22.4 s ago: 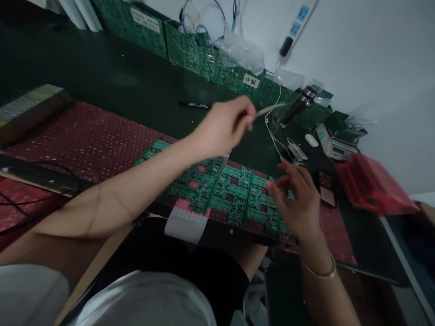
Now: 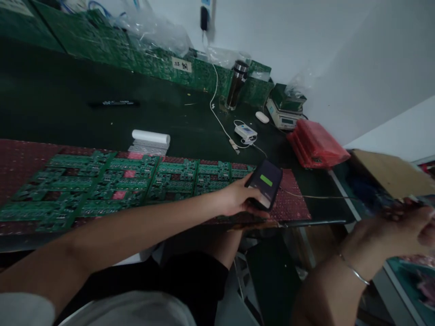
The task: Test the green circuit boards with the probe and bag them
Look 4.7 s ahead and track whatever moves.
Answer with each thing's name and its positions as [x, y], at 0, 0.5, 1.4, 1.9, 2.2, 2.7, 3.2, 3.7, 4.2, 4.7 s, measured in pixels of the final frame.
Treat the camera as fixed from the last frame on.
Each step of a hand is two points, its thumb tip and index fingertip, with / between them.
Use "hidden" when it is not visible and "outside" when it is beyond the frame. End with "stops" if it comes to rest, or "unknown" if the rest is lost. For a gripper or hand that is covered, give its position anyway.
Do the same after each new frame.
black smartphone: [265, 184] [272, 149] [257, 157] stops
thin test probe with wire: [412, 203] [349, 211] [196, 178] [194, 156] [194, 156] [193, 152] [193, 153] [183, 176] [183, 191] [183, 189]
left hand: [265, 197]/[267, 175] [292, 161]/[288, 158] [73, 271]/[55, 281] [81, 270]/[79, 267] [84, 271]/[83, 269] [86, 270]/[88, 270] [86, 271]/[88, 271] [87, 275]/[88, 275] [89, 276]/[91, 275] [87, 276]/[88, 278]
right hand: [427, 209]/[412, 219] [341, 205]/[337, 210] [186, 179]/[195, 180] [184, 161]/[189, 164] [182, 161]/[188, 164] [184, 159]/[187, 160] [183, 159]/[188, 162] [173, 182]/[179, 186] [173, 200]/[176, 202] [173, 198]/[178, 199]

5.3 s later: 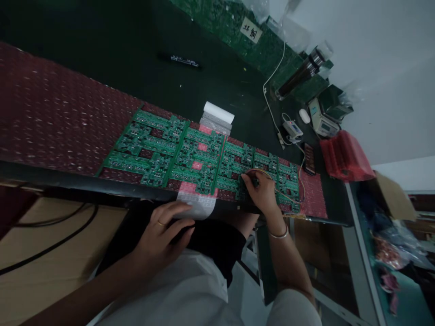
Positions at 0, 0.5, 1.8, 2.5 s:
thin test probe with wire: [253, 171] [248, 168] [241, 161] [244, 155]
left hand: [187, 224]/[193, 224] [187, 224]/[193, 226] [194, 219]/[200, 217] [223, 214]/[225, 194]
right hand: [243, 175]/[245, 177] [239, 172]/[235, 171] [233, 169]/[232, 166] [232, 158]/[230, 160]

